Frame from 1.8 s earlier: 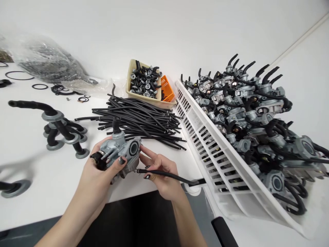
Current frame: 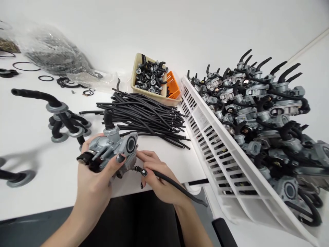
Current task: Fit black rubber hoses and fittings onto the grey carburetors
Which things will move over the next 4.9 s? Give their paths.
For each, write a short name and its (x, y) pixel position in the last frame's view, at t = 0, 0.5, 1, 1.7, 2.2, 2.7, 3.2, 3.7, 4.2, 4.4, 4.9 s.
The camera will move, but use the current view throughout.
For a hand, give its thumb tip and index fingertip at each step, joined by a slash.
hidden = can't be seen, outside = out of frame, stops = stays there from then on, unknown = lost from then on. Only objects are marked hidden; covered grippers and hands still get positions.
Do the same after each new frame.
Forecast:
grey carburetor: (113, 151) (113, 152) (116, 152) (119, 153) (133, 162) (137, 168) (137, 180) (138, 191) (140, 170) (138, 166) (118, 156)
long black rubber hose: (174, 183) (172, 183) (173, 183) (170, 173) (157, 159) (155, 156) (151, 157) (126, 161) (125, 171) (128, 172) (126, 158)
left hand: (122, 150)/(108, 137) (124, 152)/(107, 137) (128, 152)/(109, 137) (120, 150)/(119, 133) (133, 164)/(132, 136) (133, 164)/(133, 142) (124, 148)/(142, 147) (131, 146)/(148, 151) (131, 154)/(138, 140) (134, 154)/(136, 141) (129, 153)/(108, 138)
right hand: (142, 170)/(142, 191) (142, 169)/(145, 189) (142, 167)/(146, 186) (149, 180)/(158, 173) (152, 173)/(162, 161) (144, 181)/(159, 147) (146, 216)/(150, 152) (147, 238)/(152, 146) (152, 184)/(161, 137) (151, 176)/(158, 139) (143, 175)/(144, 170)

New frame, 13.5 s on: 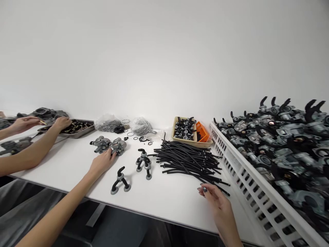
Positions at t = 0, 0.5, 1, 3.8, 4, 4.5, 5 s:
grey carburetor: (118, 146) hidden hidden hidden (178, 184) (179, 188) (179, 188)
right hand: (204, 188)/(200, 186) (204, 186)/(200, 185) (204, 185)/(201, 182) (206, 185)/(201, 182) (205, 180)/(200, 178) (184, 130)/(185, 127) (186, 128)/(188, 125)

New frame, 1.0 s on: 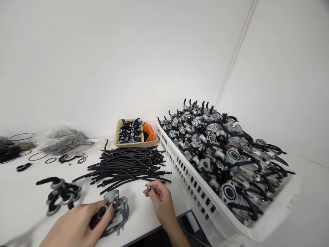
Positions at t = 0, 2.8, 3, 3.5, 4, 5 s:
metal cap fitting with curved black rubber boot: hidden hidden hidden hidden (135, 131) (133, 190)
right hand: (149, 188)/(146, 187) (150, 188)/(145, 186) (148, 183)/(144, 183) (128, 135)/(129, 133) (130, 133)/(131, 129) (135, 190)/(131, 185)

